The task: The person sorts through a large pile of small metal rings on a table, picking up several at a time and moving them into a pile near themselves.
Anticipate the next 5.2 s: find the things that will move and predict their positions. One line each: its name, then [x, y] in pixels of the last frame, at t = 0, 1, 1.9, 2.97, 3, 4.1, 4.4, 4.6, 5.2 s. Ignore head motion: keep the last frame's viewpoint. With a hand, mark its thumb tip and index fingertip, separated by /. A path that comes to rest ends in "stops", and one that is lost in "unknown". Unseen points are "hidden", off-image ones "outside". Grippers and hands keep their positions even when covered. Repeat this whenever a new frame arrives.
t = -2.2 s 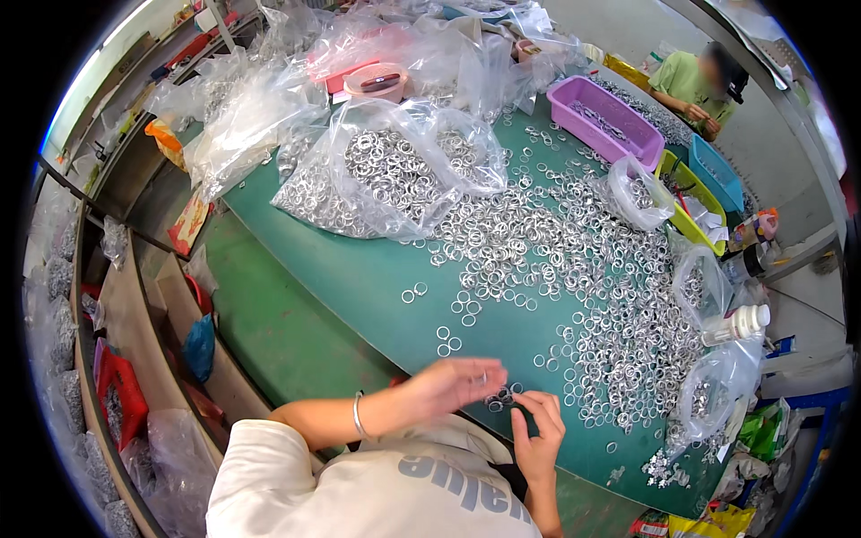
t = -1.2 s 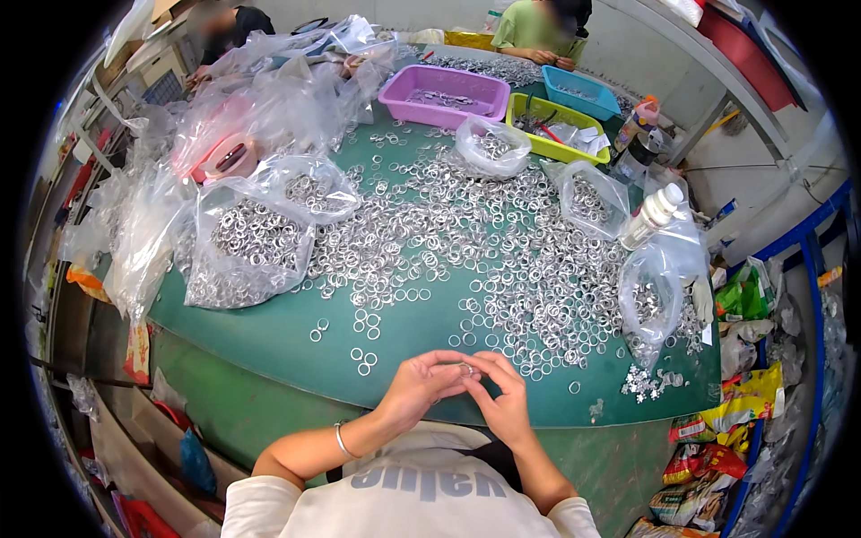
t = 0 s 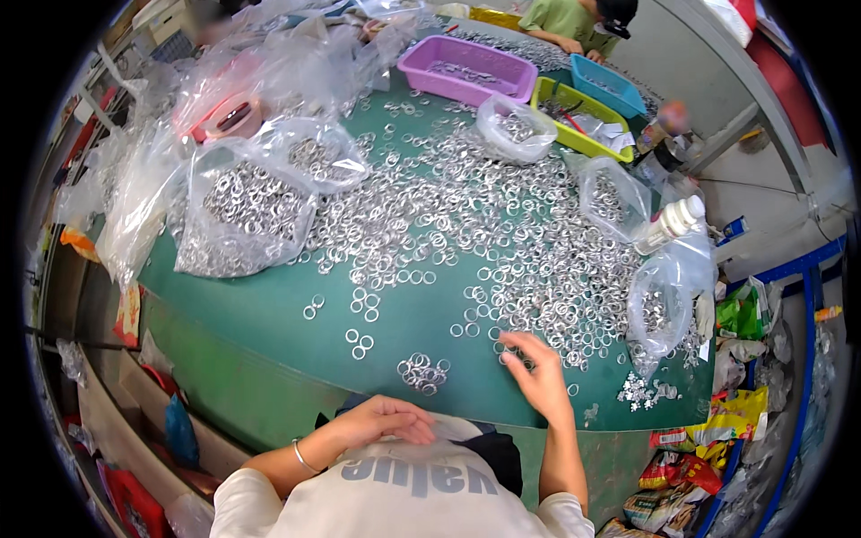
handful of small metal rings: [422, 373] [412, 421] [407, 428] [381, 418] [382, 418] [385, 418] [393, 417] [397, 413] hidden
left hand: [413, 413]/[430, 420] [415, 395]/[435, 408] [430, 417]/[435, 430] [401, 389]/[428, 394] [404, 389]/[430, 395] [414, 388]/[436, 391] [423, 390]/[441, 386] [423, 382]/[440, 383] [429, 337]/[435, 318]
right hand: [504, 355]/[505, 332] [434, 402]/[425, 385] [451, 337]/[452, 321] [433, 351]/[434, 344] [432, 352]/[434, 345] [464, 343]/[467, 326] [490, 340]/[492, 330] [471, 342]/[477, 327] [480, 334]/[484, 324]

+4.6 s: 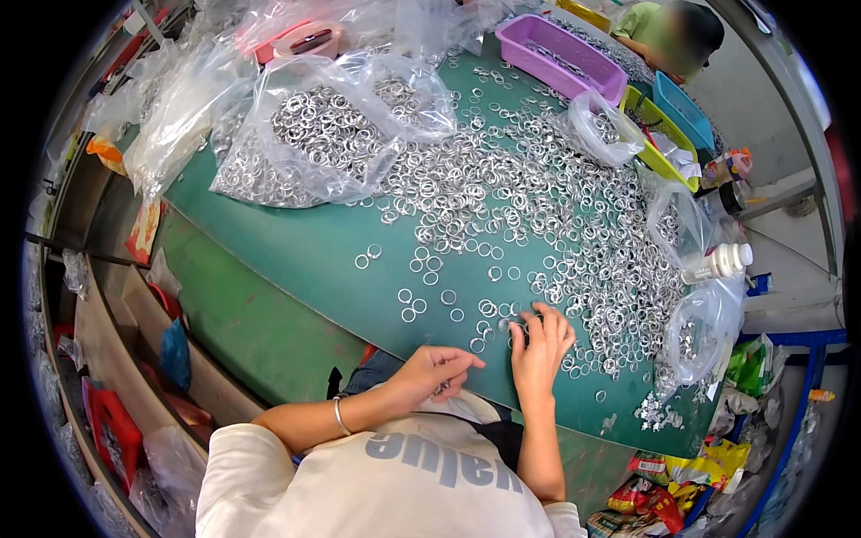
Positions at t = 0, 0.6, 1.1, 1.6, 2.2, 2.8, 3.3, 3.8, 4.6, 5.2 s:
handful of small metal rings: [441, 387] hidden hidden [471, 333] [486, 357] [491, 358] [491, 376] [487, 345] [482, 337] [456, 353]
small metal ring: hidden hidden [526, 332] [556, 342] [520, 351] [519, 367] [521, 394] [519, 344] [514, 343] hidden
left hand: [467, 359]/[481, 362] [478, 313]/[488, 295] [483, 317]/[490, 303] [502, 312]/[507, 321] [514, 348]/[523, 348] [513, 377]/[518, 361] [515, 403]/[520, 385] [513, 351]/[518, 350] [506, 352]/[517, 329] [471, 336]/[490, 339]
right hand: [518, 327]/[527, 313] [529, 321]/[535, 312] [532, 334]/[536, 322] [549, 345]/[557, 335] [518, 349]/[523, 340] [513, 371]/[519, 358] [510, 375]/[517, 371] [508, 337]/[519, 328] [520, 341]/[508, 345] [555, 294]/[544, 301]

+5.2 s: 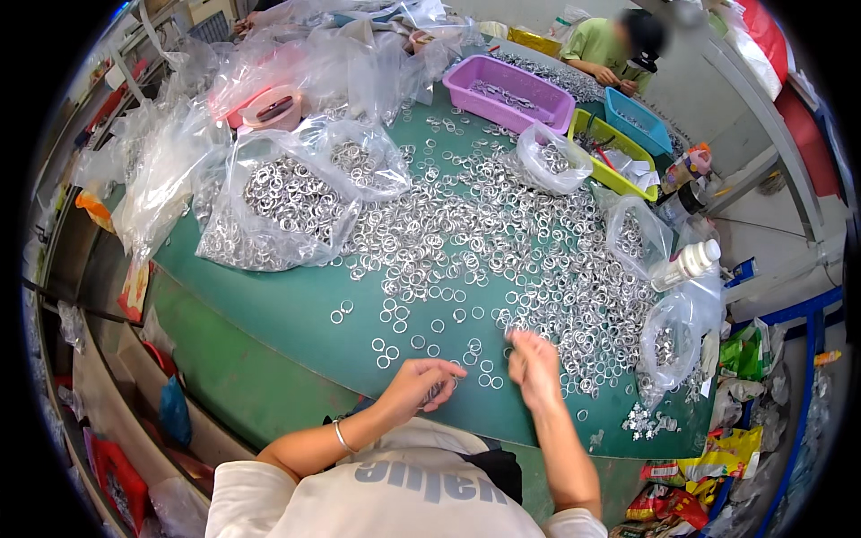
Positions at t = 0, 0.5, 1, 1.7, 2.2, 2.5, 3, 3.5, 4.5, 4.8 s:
handful of small metal rings: [433, 391] [438, 396] [460, 418] [444, 432] [440, 423] [439, 415] [387, 377] [357, 366] hidden hidden
left hand: [445, 375]/[464, 375] [453, 376]/[471, 380] [475, 397]/[491, 400] [472, 412]/[482, 421] [457, 397]/[471, 411] [449, 389]/[464, 400] [388, 345]/[404, 351] [344, 338]/[358, 328] [301, 236]/[292, 206] [437, 371]/[454, 353]
right hand: [521, 325]/[512, 333] [499, 309]/[492, 310] [519, 366]/[531, 356] [471, 360]/[482, 348] [470, 379]/[471, 367] [464, 389]/[462, 369] [442, 363]/[436, 352] [363, 326]/[361, 316] [524, 378]/[547, 352] [539, 378]/[574, 365]

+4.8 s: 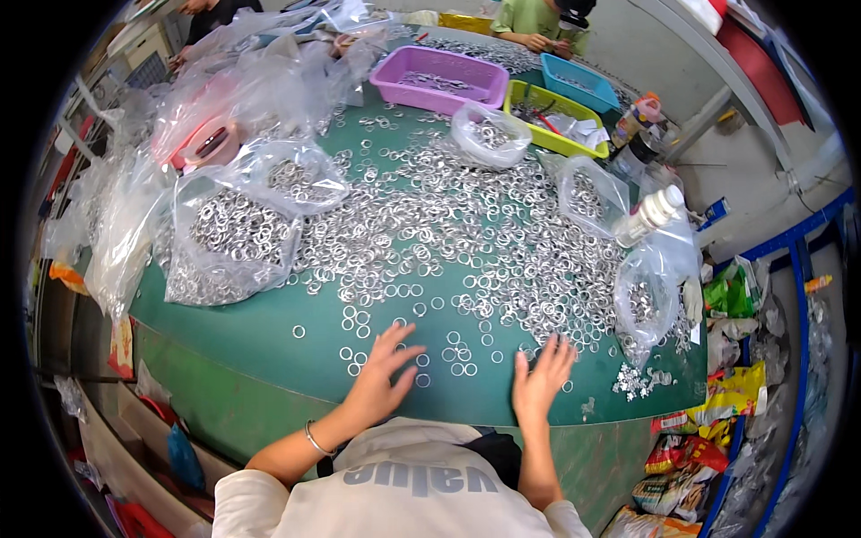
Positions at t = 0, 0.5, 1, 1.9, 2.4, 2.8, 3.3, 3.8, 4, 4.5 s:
left hand: [409, 369]/[421, 348] [512, 317]/[535, 291] [439, 324]/[452, 302] [409, 337]/[417, 317] [410, 347]/[424, 332] [425, 393]/[435, 373] [433, 407]/[442, 382] [431, 413]/[450, 390] [438, 408]/[448, 389] [410, 388]/[419, 367]
right hand: [517, 356]/[550, 337] [524, 332]/[543, 311] [449, 365]/[452, 350] [472, 338]/[478, 329] [511, 351]/[512, 344] [457, 379]/[459, 371] [449, 389]/[451, 381] [456, 371]/[458, 365] [464, 392]/[464, 380] [522, 370]/[526, 360]

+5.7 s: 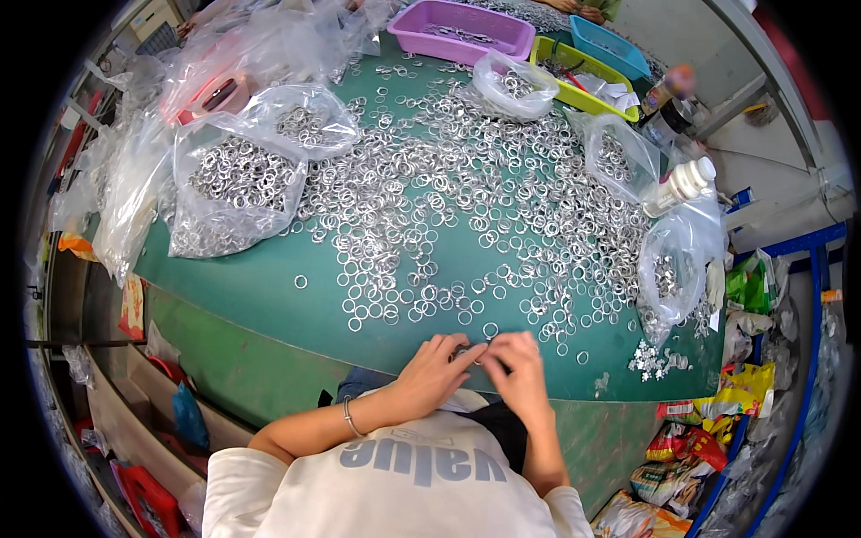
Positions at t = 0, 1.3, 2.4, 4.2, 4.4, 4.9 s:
left hand: [463, 374]/[482, 349] [472, 371]/[481, 349] [472, 372]/[482, 347] [414, 306]/[411, 288] [414, 312]/[410, 292] [441, 365]/[449, 343]
right hand: [487, 358]/[491, 351] [555, 317]/[562, 318] [510, 365]/[516, 357] [446, 277]/[446, 270] [462, 294]/[464, 290] [424, 281]/[425, 271]

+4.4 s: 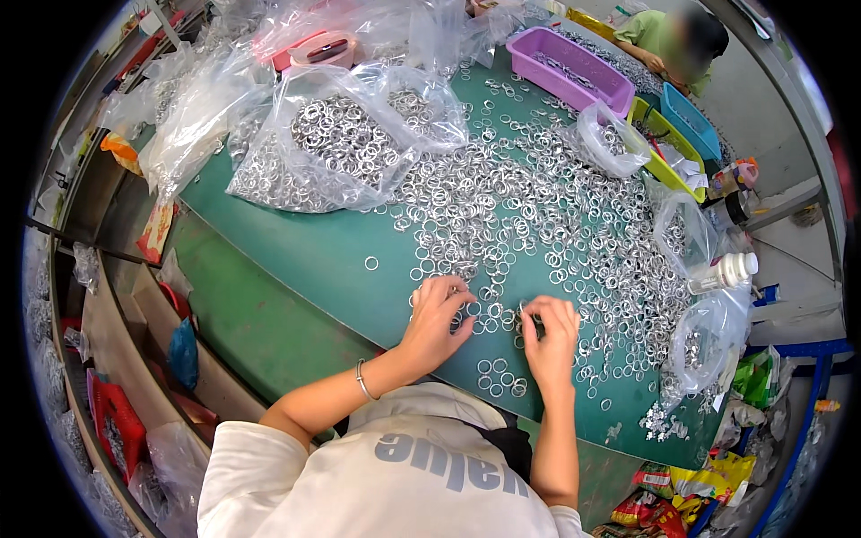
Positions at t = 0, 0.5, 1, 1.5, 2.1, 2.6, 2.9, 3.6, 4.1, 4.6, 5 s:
handful of small metal rings: [500, 378] [500, 378] [500, 378] [500, 378] [500, 378] [490, 371] [473, 383] [438, 406] [436, 408] [437, 338] [438, 281]
cluster of small metal rings: hidden hidden hidden hidden hidden hidden hidden [475, 267] [506, 290] [522, 313] [517, 311]
left hand: [471, 323]/[475, 304] [480, 379]/[495, 361] [449, 333]/[454, 314] [480, 365]/[484, 355] [471, 359]/[473, 352] [456, 402]/[468, 413] [459, 371]/[485, 395] [459, 385]/[464, 403] [463, 396]/[459, 417] [448, 288]/[446, 279] [456, 284]/[454, 286]
right hand: [521, 319]/[525, 316] [489, 297]/[493, 288] [509, 351]/[510, 341] [505, 339]/[504, 326] [517, 338]/[515, 326] [484, 399]/[491, 354] [461, 396]/[456, 368] [452, 292]/[458, 267] [502, 296]/[506, 276] [551, 319]/[553, 306] [521, 323]/[527, 303]

